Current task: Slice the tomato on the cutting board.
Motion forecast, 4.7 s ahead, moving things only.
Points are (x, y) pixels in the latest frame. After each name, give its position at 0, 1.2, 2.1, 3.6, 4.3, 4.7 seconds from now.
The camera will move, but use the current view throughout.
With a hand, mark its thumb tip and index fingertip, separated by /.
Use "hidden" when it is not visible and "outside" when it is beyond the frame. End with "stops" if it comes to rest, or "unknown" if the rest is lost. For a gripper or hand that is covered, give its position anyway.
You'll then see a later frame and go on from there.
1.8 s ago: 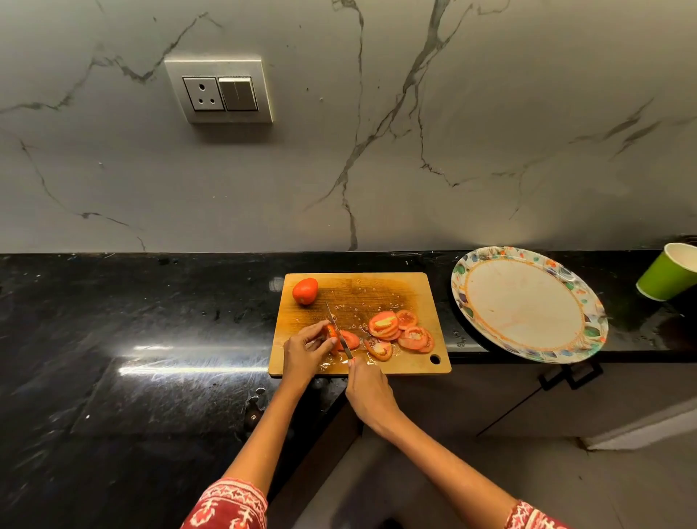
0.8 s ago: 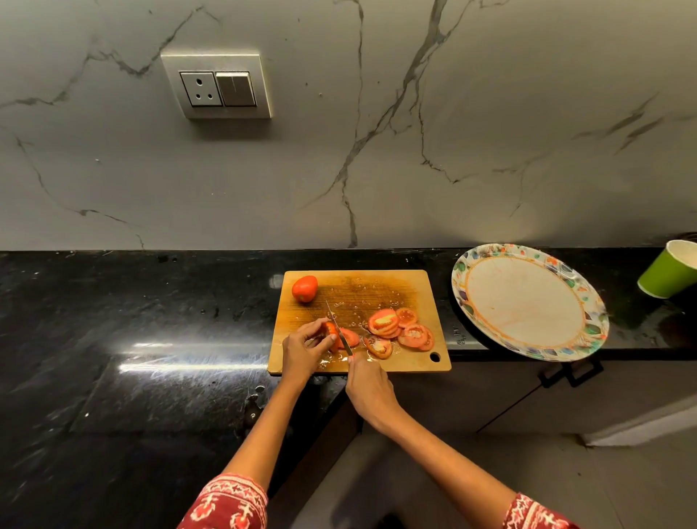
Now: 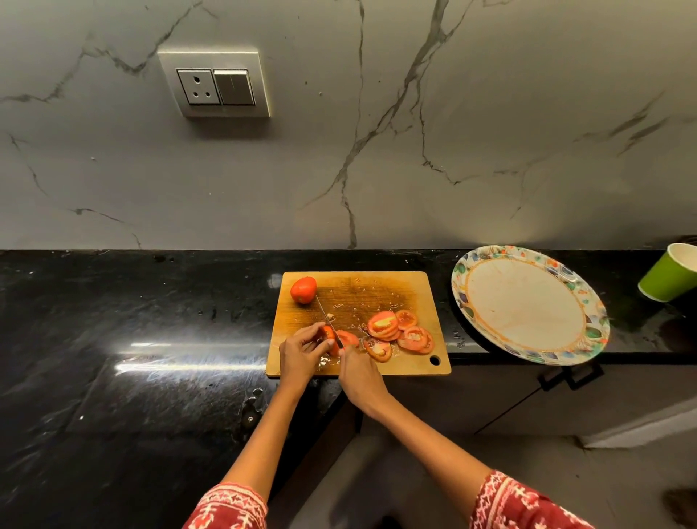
small knife with red handle: (331, 327) (349, 371) (345, 369) (345, 367) (340, 340) (341, 342)
left hand: (331, 343)/(323, 322) (325, 339)/(315, 322) (327, 346)/(318, 328) (346, 354)/(332, 337) (338, 359)/(324, 332) (334, 366)/(316, 329)
right hand: (342, 350)/(342, 355) (359, 384)/(361, 384) (349, 387)/(356, 382) (349, 376)/(352, 372) (351, 363)/(351, 380) (351, 362)/(353, 382)

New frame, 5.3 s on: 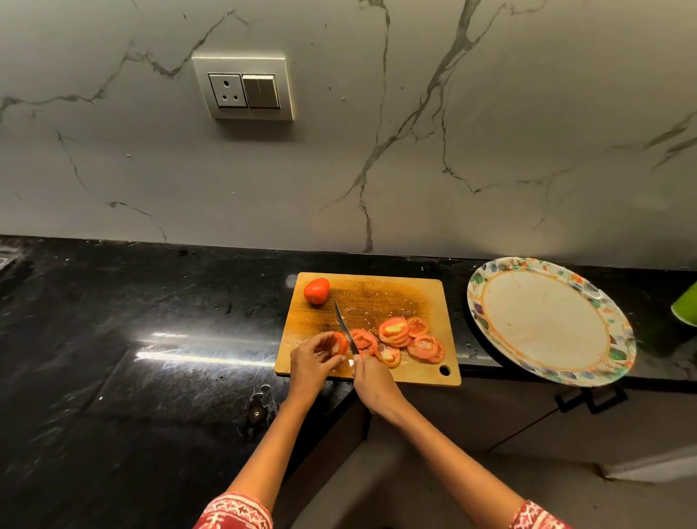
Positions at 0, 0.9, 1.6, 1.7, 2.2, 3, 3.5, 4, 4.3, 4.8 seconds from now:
partly sliced tomato: (339, 344) (340, 348) (340, 345) (338, 345) (338, 348) (340, 351) (341, 351) (344, 353) (342, 355) (343, 360)
left hand: (344, 360)/(335, 335) (341, 354)/(332, 330) (346, 355)/(340, 335) (343, 353)/(337, 334) (338, 354)/(335, 334) (340, 355)/(334, 335) (340, 351)/(335, 333) (344, 353)/(341, 335) (331, 345)/(331, 343) (344, 349)/(344, 349)
right hand: (354, 355)/(349, 373) (355, 359)/(350, 375) (355, 357)/(350, 372) (353, 359)/(349, 375) (353, 365)/(350, 384) (352, 360)/(352, 371) (357, 366)/(359, 374) (357, 363)/(357, 364) (356, 364)/(359, 368) (355, 370)/(356, 370)

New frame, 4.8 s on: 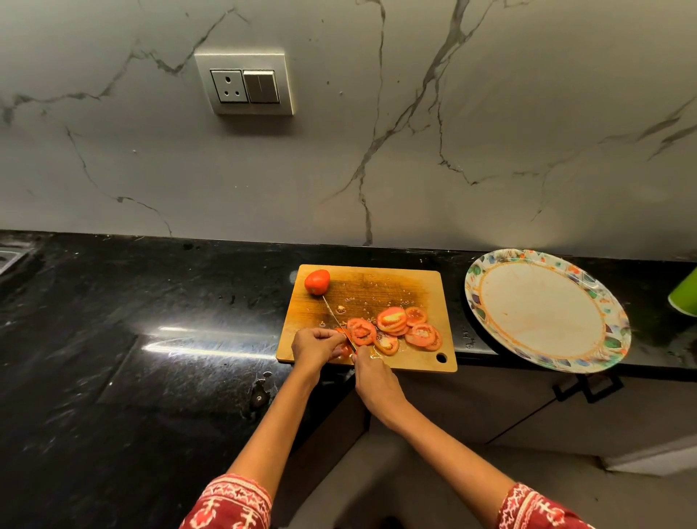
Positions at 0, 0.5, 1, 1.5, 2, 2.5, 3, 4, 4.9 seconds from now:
small knife with red handle: (342, 326) (347, 329) (350, 330) (345, 330) (346, 333) (340, 341) (341, 341) (345, 358) (338, 350)
partly sliced tomato: (342, 347) (346, 344) (351, 348) (347, 345) (346, 348) (341, 344) (343, 345) (333, 343) (327, 332)
left hand: (343, 336)/(343, 337) (351, 345)/(344, 330) (355, 352)/(352, 339) (345, 337)/(340, 337) (346, 331)/(347, 339) (339, 332)/(339, 343) (344, 337)/(343, 347) (327, 334)/(327, 343) (332, 344)/(331, 348)
right hand: (354, 356)/(355, 357) (356, 359)/(357, 362) (362, 359)/(362, 361) (363, 363)/(362, 357) (365, 364)/(362, 356) (362, 368)/(361, 357) (360, 365)/(358, 362) (359, 380)/(363, 377) (352, 374)/(352, 371)

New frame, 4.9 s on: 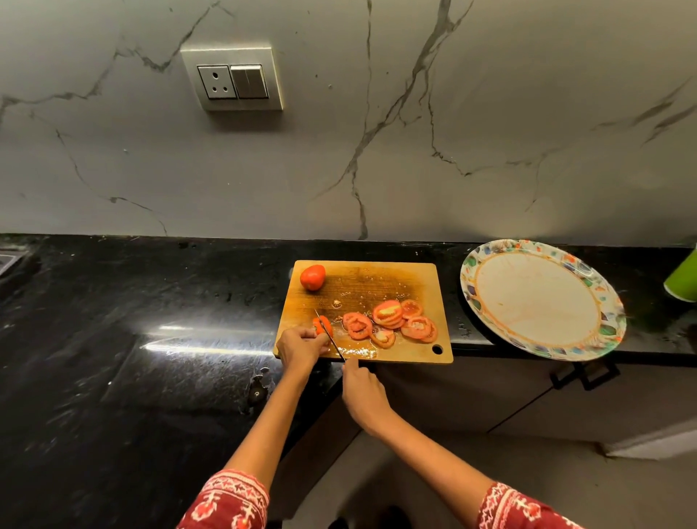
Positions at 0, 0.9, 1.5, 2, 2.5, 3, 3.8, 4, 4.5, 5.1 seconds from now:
small knife with red handle: (334, 345) (335, 341) (330, 332) (331, 332) (332, 336) (330, 336) (340, 346) (339, 344) (349, 314) (330, 336)
partly sliced tomato: (322, 327) (323, 326) (327, 331) (327, 334) (324, 337) (320, 338) (319, 336) (322, 337) (328, 320) (312, 341)
left hand: (328, 339)/(327, 342) (320, 317)/(321, 326) (329, 325)/(328, 334) (325, 326)/(325, 334) (322, 325)/(319, 331) (325, 321)/(323, 329) (327, 358)/(324, 332) (322, 345)/(322, 332) (322, 309)/(323, 311) (312, 332)/(316, 330)
right hand: (348, 369)/(349, 365) (352, 365)/(351, 359) (346, 361)/(344, 350) (347, 362)/(344, 354) (349, 362)/(346, 357) (345, 362)/(344, 354) (346, 367)/(350, 374) (346, 366)/(348, 374) (353, 336)/(353, 346) (340, 358)/(343, 360)

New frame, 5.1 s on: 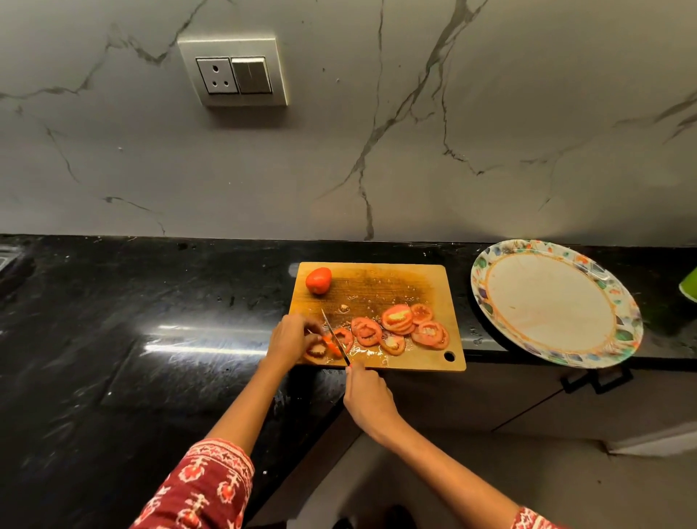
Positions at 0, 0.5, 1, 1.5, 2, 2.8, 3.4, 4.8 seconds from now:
small knife with red handle: (339, 344) (335, 355) (338, 356) (336, 358) (335, 359) (340, 355) (398, 317) (417, 306)
partly sliced tomato: (319, 348) (318, 349) (318, 349) (318, 350) (318, 350) (316, 347) (323, 340) (386, 298)
pile of tomato slices: (409, 326) (409, 326) (409, 326) (409, 326) (409, 326) (409, 326) (409, 326) (410, 293)
left hand: (319, 338)/(324, 336) (320, 339)/(322, 337) (320, 338)/(321, 336) (319, 336)/(321, 336) (319, 336)/(320, 337) (316, 329)/(318, 332) (331, 362)/(323, 324) (401, 334)/(376, 291)
right hand: (350, 366)/(353, 368) (348, 378)/(351, 378) (347, 377)/(351, 380) (345, 380)/(350, 382) (346, 382)/(348, 383) (351, 375)/(357, 378) (403, 342)/(404, 349) (401, 330)/(413, 304)

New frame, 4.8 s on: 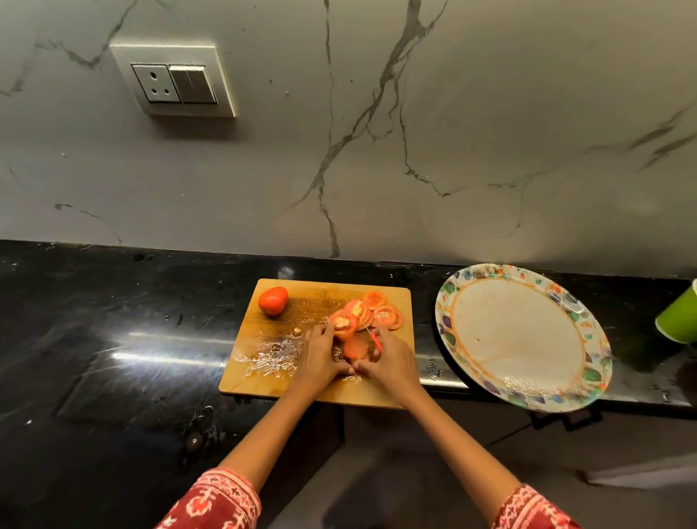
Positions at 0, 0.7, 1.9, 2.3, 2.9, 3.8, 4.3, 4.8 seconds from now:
small knife with red handle: (372, 335) (373, 295) (345, 289) (325, 301) (327, 298) (309, 317) (308, 324) (299, 324)
whole red tomato: (273, 301) (273, 301) (285, 311) (280, 339) (287, 339) (300, 323) (299, 326) (293, 328)
left hand: (355, 365)/(332, 316) (298, 341)/(303, 321) (298, 323)/(293, 294) (293, 322)/(279, 334) (298, 357)/(292, 331) (305, 336)/(307, 307) (305, 337)/(301, 309) (299, 338)/(294, 312)
right hand: (353, 361)/(370, 332) (385, 329)/(383, 322) (345, 312)/(351, 309) (325, 325)/(330, 322) (321, 319)/(326, 319) (317, 344)/(310, 355) (313, 346)/(314, 353) (306, 349)/(310, 348)

